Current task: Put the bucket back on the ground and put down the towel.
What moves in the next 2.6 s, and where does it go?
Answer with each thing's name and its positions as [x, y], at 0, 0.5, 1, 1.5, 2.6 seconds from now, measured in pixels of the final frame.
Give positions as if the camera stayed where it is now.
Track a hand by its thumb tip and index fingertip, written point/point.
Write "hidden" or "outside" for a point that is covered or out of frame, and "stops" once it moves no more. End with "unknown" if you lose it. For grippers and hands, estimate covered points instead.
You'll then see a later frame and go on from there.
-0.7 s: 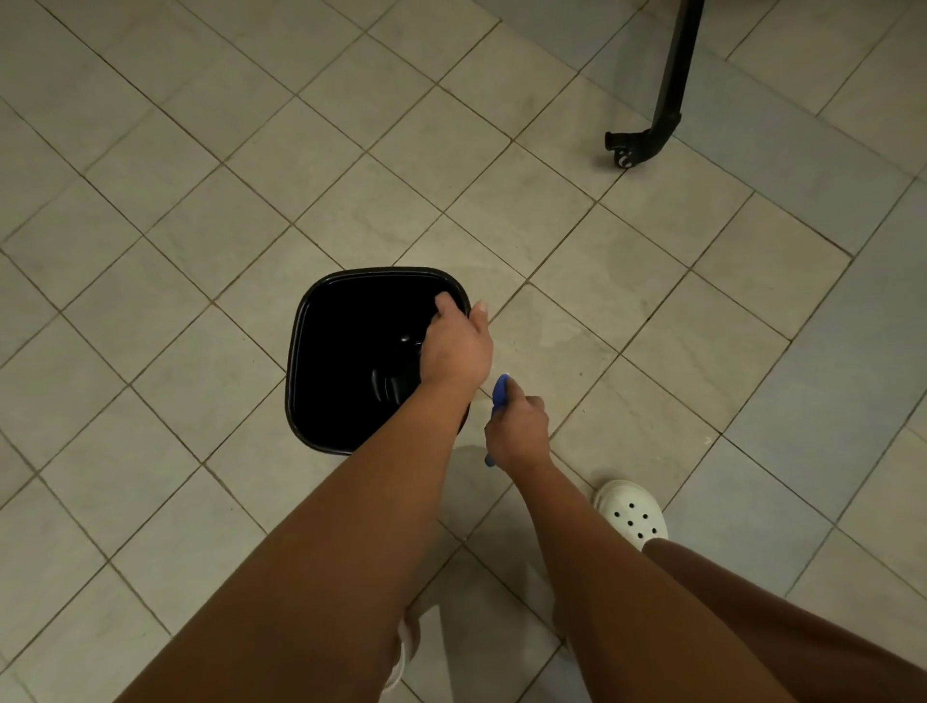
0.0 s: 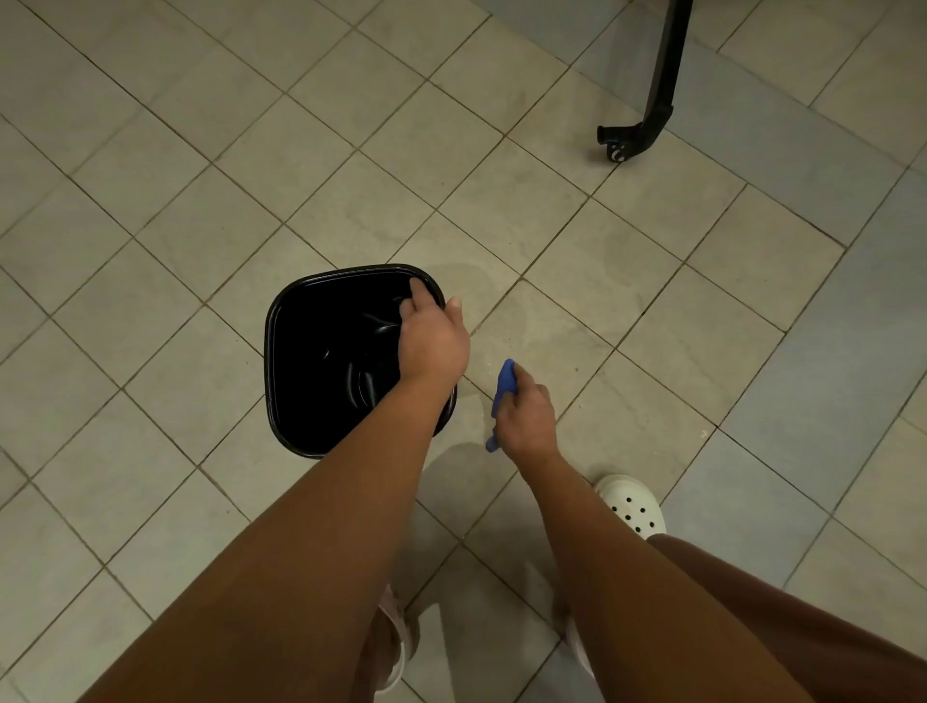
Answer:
blue towel: [504, 387] [534, 367] [528, 372] [526, 387] [527, 318]
left hand: [451, 294]/[410, 274] [507, 334]/[499, 299] [520, 370]/[529, 367] [503, 375]/[509, 366] [516, 338]/[528, 324]
right hand: [509, 396]/[518, 363] [519, 378]/[539, 361] [526, 387]/[524, 369] [548, 396]/[555, 405] [548, 349]/[545, 326]

